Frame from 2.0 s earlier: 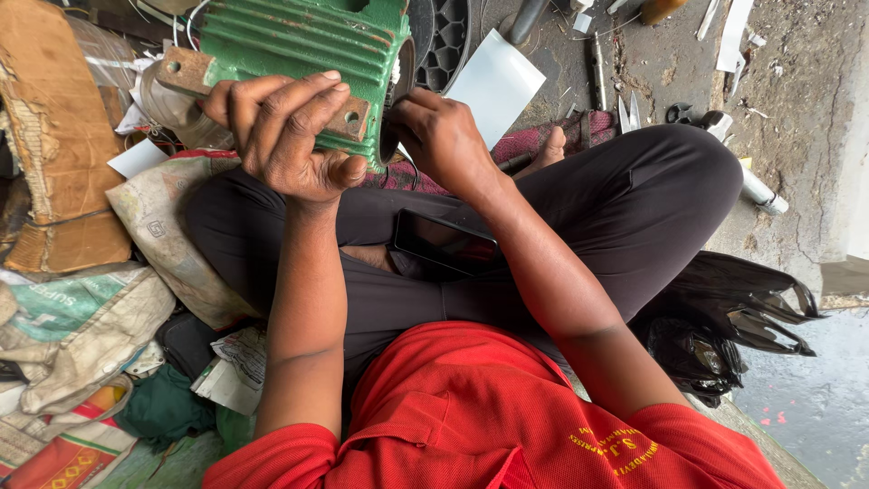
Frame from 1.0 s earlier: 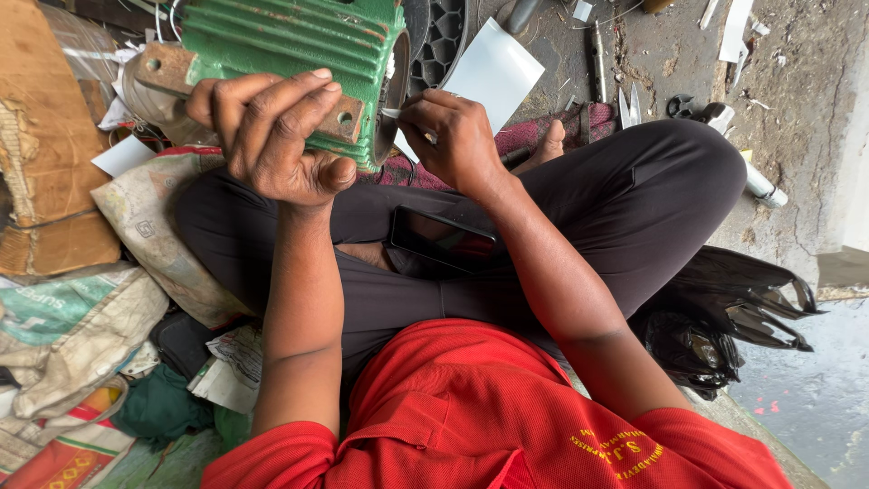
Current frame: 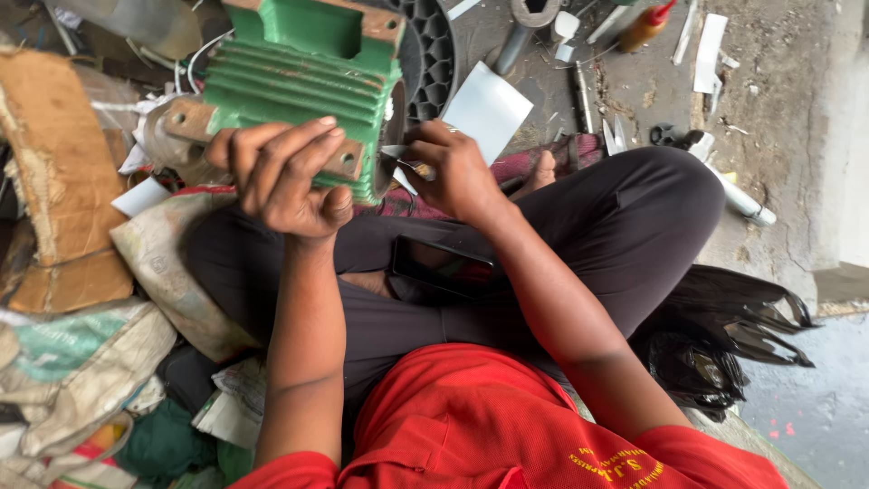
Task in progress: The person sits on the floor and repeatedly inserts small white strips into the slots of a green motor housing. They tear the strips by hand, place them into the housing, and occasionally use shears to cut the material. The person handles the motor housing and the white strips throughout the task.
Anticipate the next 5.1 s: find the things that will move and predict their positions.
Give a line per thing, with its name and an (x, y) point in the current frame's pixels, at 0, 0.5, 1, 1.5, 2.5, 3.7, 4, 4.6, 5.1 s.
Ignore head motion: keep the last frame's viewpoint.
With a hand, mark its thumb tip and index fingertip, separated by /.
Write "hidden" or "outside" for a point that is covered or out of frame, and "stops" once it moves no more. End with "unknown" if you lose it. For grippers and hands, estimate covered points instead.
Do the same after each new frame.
green motor housing: (301, 98) (312, 102) (324, 89) (319, 87) (327, 70) (352, 74) (354, 71) (336, 90) (323, 98)
left hand: (347, 192)/(338, 128) (351, 182)/(347, 121) (343, 170)/(346, 118) (387, 169)/(349, 107) (345, 140)/(263, 124) (355, 127)/(354, 119) (339, 129)/(332, 120) (349, 124)/(353, 121) (338, 114)/(342, 108)
right hand: (407, 173)/(408, 161) (405, 160)/(407, 152) (400, 151)/(399, 141) (402, 152)/(403, 136) (419, 108)/(428, 73) (454, 99)/(449, 62) (442, 104)/(455, 73) (425, 135)/(439, 86) (426, 128)/(447, 87)

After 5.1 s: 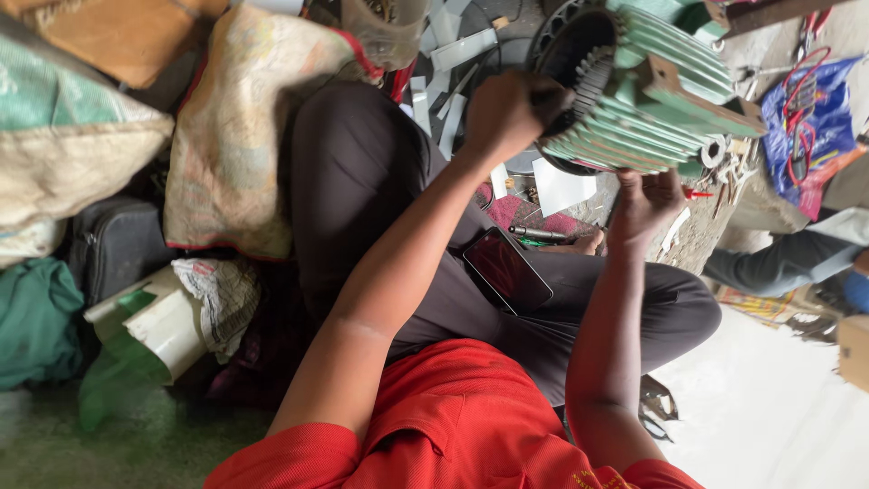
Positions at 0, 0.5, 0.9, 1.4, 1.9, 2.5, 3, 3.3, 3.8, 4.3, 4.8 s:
green motor housing: (635, 90) (694, 80) stops
white insulation strip: hidden (491, 149) (491, 149) (491, 149) (489, 156) (511, 197) (518, 207) (515, 208) (527, 212) (532, 216) (555, 237)
left hand: (572, 96)/(564, 90) (542, 69)/(523, 76) (531, 68)/(522, 85) (512, 124)/(509, 115) (509, 163)/(503, 151) (537, 198)/(537, 174) (554, 189)/(550, 177) (548, 183)/(546, 177) (559, 183)/(555, 176) (566, 193)/(562, 183) (599, 222)/(595, 210)
right hand: (624, 166)/(644, 146) (575, 195)/(588, 192) (494, 182)/(514, 163) (506, 182)/(514, 164) (515, 182)/(517, 183) (551, 190)/(551, 183) (559, 191)/(559, 187) (560, 194)/(563, 187) (569, 192)/(573, 183) (577, 197)/(578, 190) (596, 215)/(597, 213)

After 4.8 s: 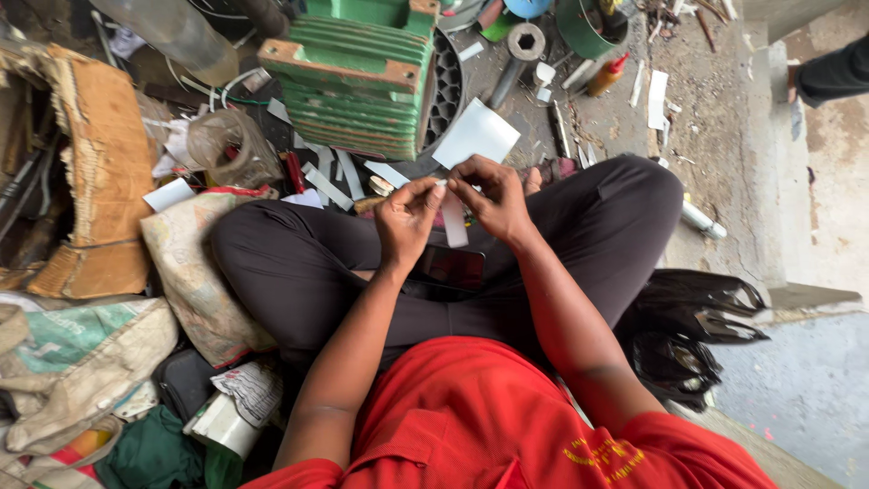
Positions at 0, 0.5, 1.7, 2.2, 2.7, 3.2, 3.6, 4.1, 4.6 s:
white insulation strip: (454, 216) (458, 218) (444, 204) (443, 200) (462, 207) (472, 197) (450, 175) (451, 201) (452, 220)
left hand: (441, 191)/(440, 182) (445, 191)/(443, 182) (432, 194)/(429, 184) (438, 195)/(435, 188) (435, 199)/(432, 184) (412, 186)/(410, 174) (439, 195)/(440, 178) (447, 178)/(441, 171) (457, 186)/(452, 170)
right hand: (451, 183)/(453, 180) (452, 188)/(455, 185) (443, 195)/(442, 188) (451, 193)/(451, 185) (464, 187)/(467, 184) (486, 177)/(488, 176) (495, 161)/(496, 160) (470, 190)/(469, 161) (466, 190)/(466, 177)

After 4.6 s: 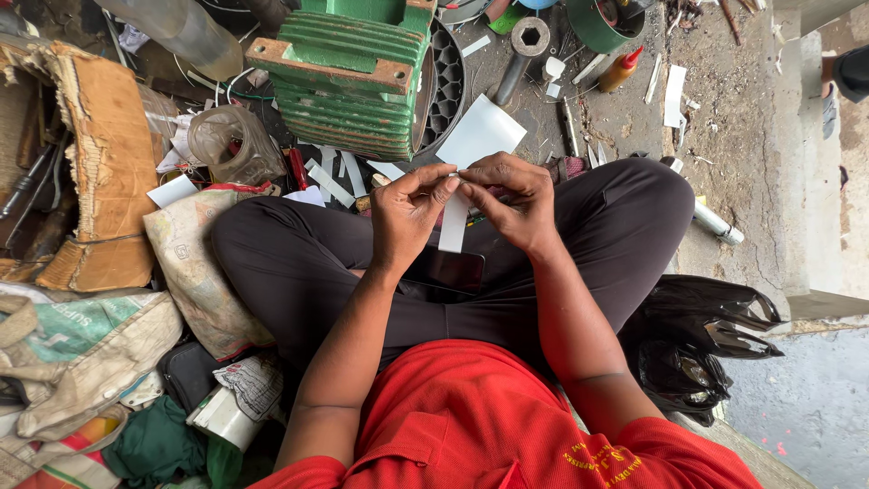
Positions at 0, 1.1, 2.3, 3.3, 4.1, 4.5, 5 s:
white insulation strip: (454, 217) (471, 214) (478, 217) (462, 207) (477, 214) (455, 216) (443, 201)
left hand: (456, 184)/(451, 168) (460, 187)/(456, 176) (465, 186)/(463, 179) (452, 192)/(449, 184) (415, 181)/(415, 170) (443, 198)/(441, 192) (434, 199)/(431, 193)
right hand: (465, 188)/(465, 175) (470, 177)/(472, 177) (474, 181)/(476, 181) (465, 194)/(469, 187) (495, 186)/(496, 180) (455, 200)/(455, 191) (455, 207)/(452, 198)

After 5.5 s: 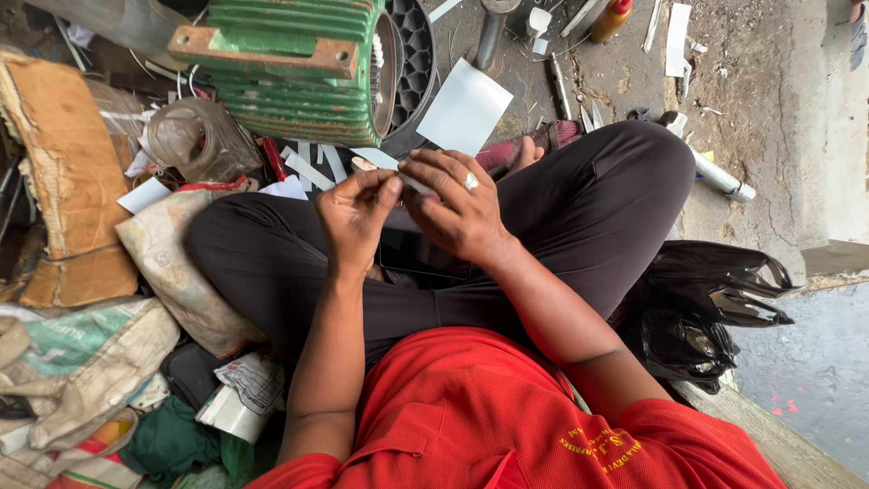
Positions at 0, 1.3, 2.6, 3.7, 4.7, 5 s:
green motor housing: (285, 65) (285, 65) (297, 79) (293, 88) (295, 63) (304, 67)
white insulation strip: (413, 183) (402, 123) (387, 128) stops
left hand: (395, 181)/(397, 174) (376, 149)/(366, 141) (365, 161)/(323, 101) (363, 160)/(317, 98) (361, 150)/(316, 97) (366, 146)/(322, 93)
right hand: (402, 194)/(415, 192) (412, 133)/(408, 116) (394, 146)/(406, 133) (389, 150)/(391, 136) (389, 141)/(392, 124) (391, 133)/(390, 122)

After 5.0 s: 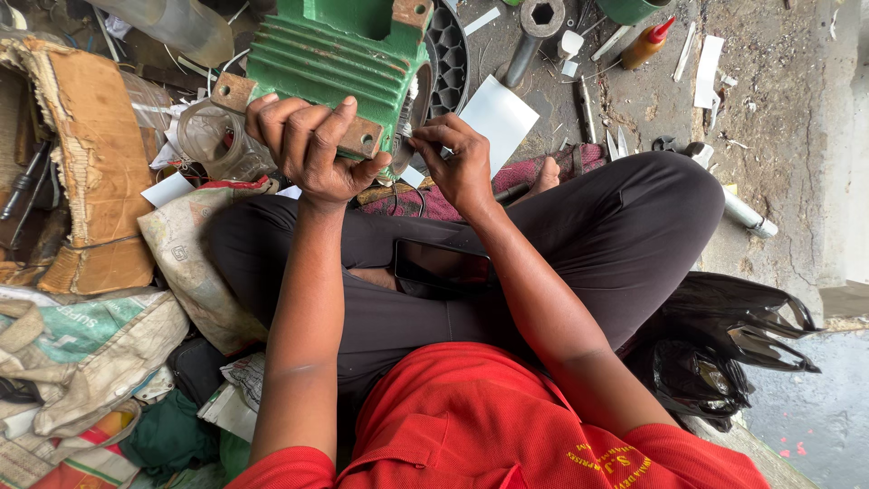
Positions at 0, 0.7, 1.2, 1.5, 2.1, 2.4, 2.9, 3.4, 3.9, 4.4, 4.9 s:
green motor housing: (337, 76) (332, 77) (332, 78) (331, 80) (337, 76) (339, 73) (340, 75) (329, 66) (345, 93) (388, 89) (378, 92)
left hand: (390, 156)/(352, 102) (388, 151)/(348, 104) (391, 156)/(351, 103) (391, 151)/(351, 99) (395, 153)/(356, 100) (393, 152)/(355, 102) (397, 150)/(356, 100) (412, 126)/(362, 80) (233, 183)/(191, 152) (353, 173)/(341, 168) (349, 182)/(337, 173)
right hand: (412, 143)/(413, 132) (413, 140)/(416, 132) (409, 139)/(412, 131) (410, 140)/(413, 131) (414, 139)/(416, 132) (415, 137)/(418, 131) (420, 135)/(411, 125) (427, 128)/(426, 118) (423, 129)/(425, 102) (463, 79)/(443, 66) (431, 92)/(433, 69)

